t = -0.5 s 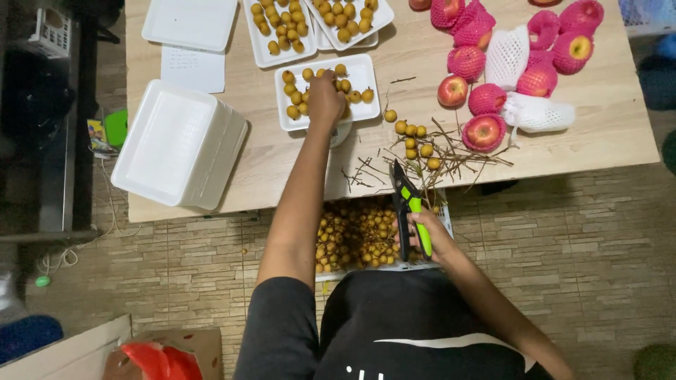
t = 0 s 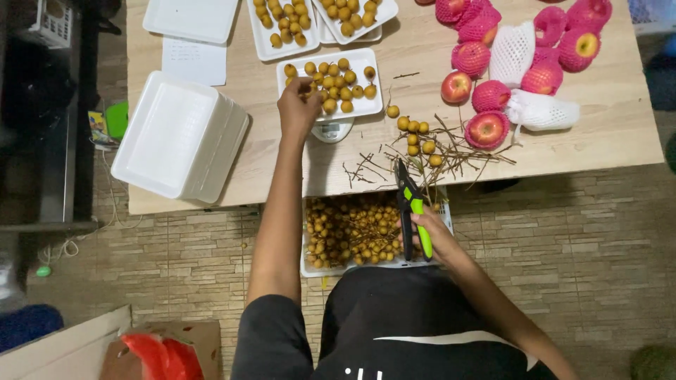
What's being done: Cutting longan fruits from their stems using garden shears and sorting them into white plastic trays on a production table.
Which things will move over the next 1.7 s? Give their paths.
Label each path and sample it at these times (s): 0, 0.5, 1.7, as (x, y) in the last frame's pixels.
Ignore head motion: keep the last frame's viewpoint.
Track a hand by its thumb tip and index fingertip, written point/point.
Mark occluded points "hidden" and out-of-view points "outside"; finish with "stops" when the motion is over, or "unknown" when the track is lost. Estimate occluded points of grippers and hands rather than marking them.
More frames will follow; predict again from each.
green and black garden shears: (410, 206) (404, 207) (416, 97)
left hand: (319, 94)/(312, 80) (312, 142)/(312, 133) (347, 171)/(349, 165)
right hand: (411, 217)/(405, 205) (400, 219)/(401, 202) (405, 112)/(423, 98)

